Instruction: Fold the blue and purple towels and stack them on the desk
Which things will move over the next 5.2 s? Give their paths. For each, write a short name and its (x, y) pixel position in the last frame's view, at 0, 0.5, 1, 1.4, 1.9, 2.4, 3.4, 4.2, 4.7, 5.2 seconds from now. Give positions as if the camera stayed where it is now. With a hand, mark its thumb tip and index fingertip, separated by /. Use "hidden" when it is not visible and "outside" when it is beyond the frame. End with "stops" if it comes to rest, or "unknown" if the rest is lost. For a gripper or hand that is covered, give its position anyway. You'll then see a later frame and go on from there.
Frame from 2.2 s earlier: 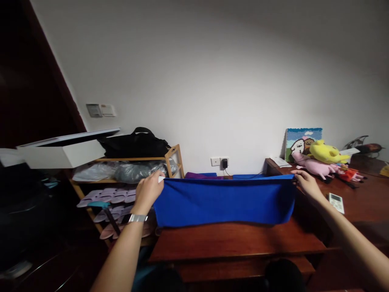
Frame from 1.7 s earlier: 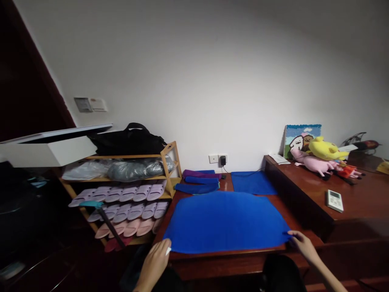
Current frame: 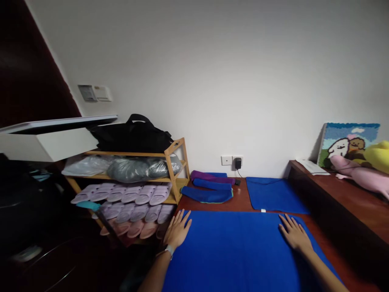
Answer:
left hand: (191, 220)/(190, 211) (190, 220)/(190, 211) (190, 219)/(190, 210) (190, 220)/(190, 210) (189, 220)/(190, 211) (189, 219)/(190, 210) (189, 220)/(190, 211) (190, 224)/(191, 215) (195, 248)/(198, 234) (195, 248)/(199, 233)
right hand: (281, 225)/(281, 216) (220, 225)/(223, 213) (291, 225)/(291, 215) (292, 226)/(292, 217) (218, 226)/(221, 214) (292, 226)/(291, 217) (222, 227)/(225, 215) (273, 227)/(273, 216) (220, 253)/(223, 235) (321, 270)/(314, 249)

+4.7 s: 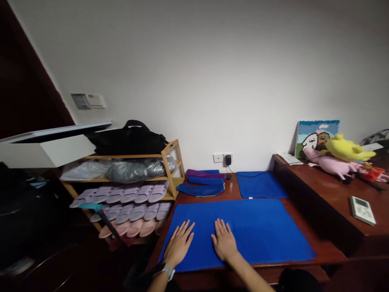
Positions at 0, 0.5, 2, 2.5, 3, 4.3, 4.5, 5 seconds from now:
blue towel: (234, 231) (230, 232) (235, 230) (232, 231) (232, 232) (204, 233) (199, 235) (196, 240)
left hand: (192, 234)/(194, 222) (192, 234)/(194, 222) (191, 214)/(189, 207) (314, 260)/(312, 257) (310, 252)/(315, 252) unknown
right hand: (213, 234)/(216, 221) (293, 238)/(290, 225) (279, 206)/(279, 199) (281, 206)/(278, 200) (283, 201)/(280, 199) (180, 211)/(178, 209) (180, 211)/(177, 209) (195, 196)/(195, 195)

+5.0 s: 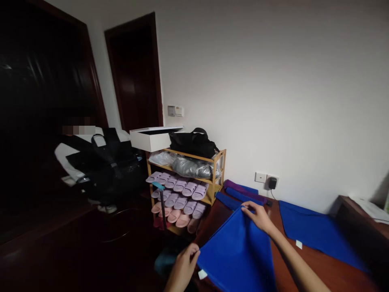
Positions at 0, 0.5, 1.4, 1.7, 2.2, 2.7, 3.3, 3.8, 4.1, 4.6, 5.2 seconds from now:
blue towel: (238, 253) (273, 260) outside outside (260, 258) (258, 259) (262, 260) (259, 259) (259, 260) (256, 260) (252, 258)
left hand: (199, 249)/(200, 253) (226, 211)/(229, 211) (294, 265)/(313, 284) outside (228, 267)/(223, 265) (223, 273)/(222, 270) (244, 258)/(248, 255) (255, 263)/(250, 245) (237, 256)/(231, 238) (236, 257)/(231, 239) (267, 244)/(266, 235)
right hand: (243, 206)/(241, 206) (324, 221)/(317, 216) outside (327, 210)/(322, 205) (272, 272)/(269, 259) (290, 287)/(290, 270) (279, 272)/(284, 260) (280, 272)/(287, 261) (279, 274)/(287, 263) (278, 250)/(283, 241) (278, 251)/(282, 242)

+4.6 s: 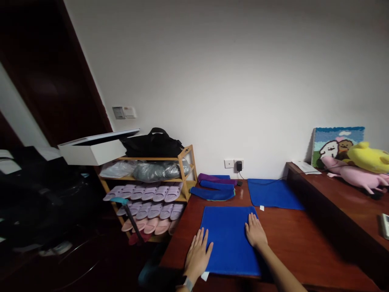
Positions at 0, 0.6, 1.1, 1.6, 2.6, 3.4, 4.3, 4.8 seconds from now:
left hand: (211, 242)/(206, 229) (236, 221)/(236, 213) (214, 219)/(210, 211) (214, 220)/(210, 211) (214, 209)/(210, 203) (245, 214)/(244, 207) (213, 212)/(210, 207) (219, 210)/(217, 205)
right hand: (246, 222)/(250, 214) (246, 223)/(250, 214) (246, 219)/(249, 211) (244, 212)/(248, 205) (245, 212)/(248, 205) (245, 214)/(247, 206) (246, 216)/(249, 208) (248, 229)/(252, 220)

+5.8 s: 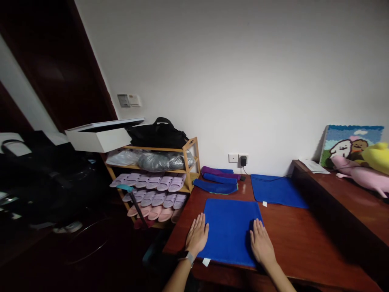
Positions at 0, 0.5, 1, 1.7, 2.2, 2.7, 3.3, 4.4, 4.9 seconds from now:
left hand: (208, 224)/(204, 214) (228, 226)/(226, 212) (218, 230)/(215, 218) (213, 230)/(208, 219) (251, 224)/(250, 213) (215, 218)/(210, 210) (216, 219)/(210, 210) (209, 201)/(206, 195) (233, 211)/(229, 203)
right hand: (251, 231)/(255, 221) (250, 236)/(255, 225) (251, 238)/(255, 226) (249, 221)/(253, 213) (249, 225)/(251, 214) (249, 222)/(253, 214) (246, 208)/(251, 201) stops

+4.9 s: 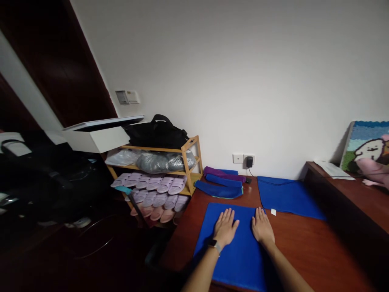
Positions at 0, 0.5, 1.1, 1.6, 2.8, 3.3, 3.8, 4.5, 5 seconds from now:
blue towel: (232, 242) (233, 240) (235, 240) (236, 240) (228, 237) (222, 236) stops
blue towel: (288, 196) (288, 196) (288, 196) (288, 196) (288, 196) (288, 196) (287, 193) (295, 221) (301, 241)
left hand: (237, 220)/(233, 210) (215, 220)/(212, 210) (236, 231)/(233, 216) (211, 237)/(206, 223) (233, 251)/(231, 232) (203, 243)/(204, 227) (202, 245)/(202, 227) (203, 243)/(203, 227) (204, 242)/(203, 226)
right hand: (253, 217)/(258, 209) (254, 218)/(258, 209) (255, 237)/(260, 224) (254, 237)/(260, 225) (248, 254)/(254, 238) (239, 250)/(245, 235) (273, 217)/(272, 206) (275, 260)/(279, 243) outside/(280, 268)

